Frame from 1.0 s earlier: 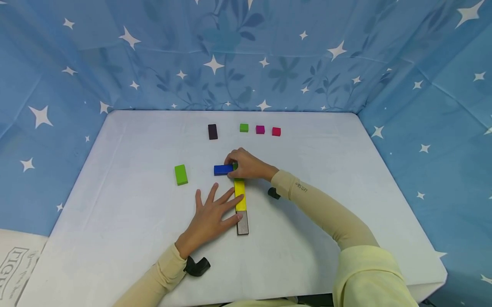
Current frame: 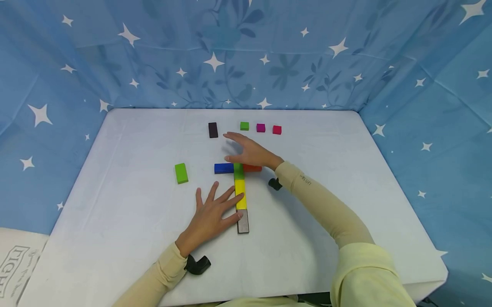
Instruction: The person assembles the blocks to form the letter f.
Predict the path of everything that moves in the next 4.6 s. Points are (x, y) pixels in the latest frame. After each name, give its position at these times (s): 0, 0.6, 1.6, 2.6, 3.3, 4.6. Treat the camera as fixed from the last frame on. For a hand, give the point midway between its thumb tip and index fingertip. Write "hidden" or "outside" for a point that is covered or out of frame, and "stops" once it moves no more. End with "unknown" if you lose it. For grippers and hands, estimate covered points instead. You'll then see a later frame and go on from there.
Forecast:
green rectangular block: (181, 173) (181, 173) (181, 173) (181, 173) (185, 167) (233, 148)
right hand: (227, 148) (225, 140) (188, 161) (185, 171) (190, 167) (237, 150)

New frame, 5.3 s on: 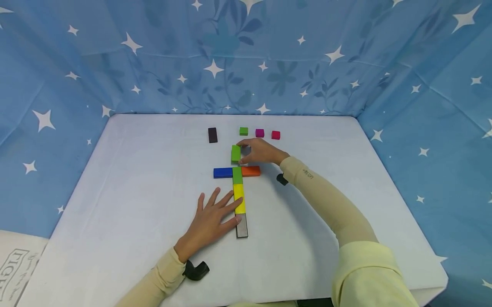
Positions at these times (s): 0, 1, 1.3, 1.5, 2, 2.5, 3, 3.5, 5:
right hand: (240, 155) (238, 155) (239, 157) (238, 158) (239, 151) (233, 130) unknown

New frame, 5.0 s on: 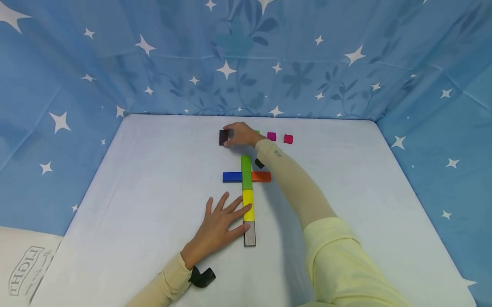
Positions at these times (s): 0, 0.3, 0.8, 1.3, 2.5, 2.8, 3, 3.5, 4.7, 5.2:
dark brown rectangular block: (224, 137) (226, 137) (234, 140) (242, 144) (252, 148) stops
right hand: (226, 136) (229, 137) (237, 140) (244, 145) (253, 148) (254, 148) (254, 148) (255, 148) (256, 146) (260, 124)

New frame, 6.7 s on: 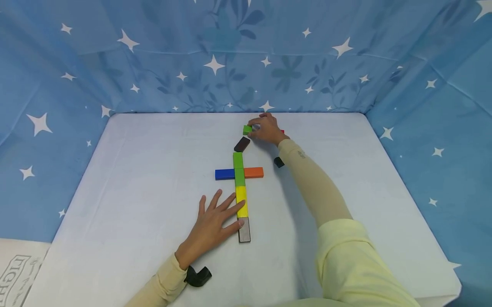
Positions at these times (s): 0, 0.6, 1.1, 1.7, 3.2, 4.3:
small green cube: (248, 130) (254, 135) stops
right hand: (252, 131) (258, 135) (257, 138) (257, 138) (267, 131) (268, 138)

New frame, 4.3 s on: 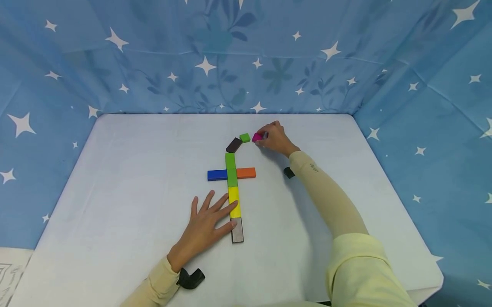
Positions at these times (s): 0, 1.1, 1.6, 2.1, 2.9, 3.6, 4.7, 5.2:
small red cube: hidden hidden hidden (271, 133) (272, 134) (269, 142) (265, 143) (264, 144)
right hand: (260, 138) (258, 140) (258, 139) (266, 133) (275, 136) (272, 144) (268, 147) (267, 147)

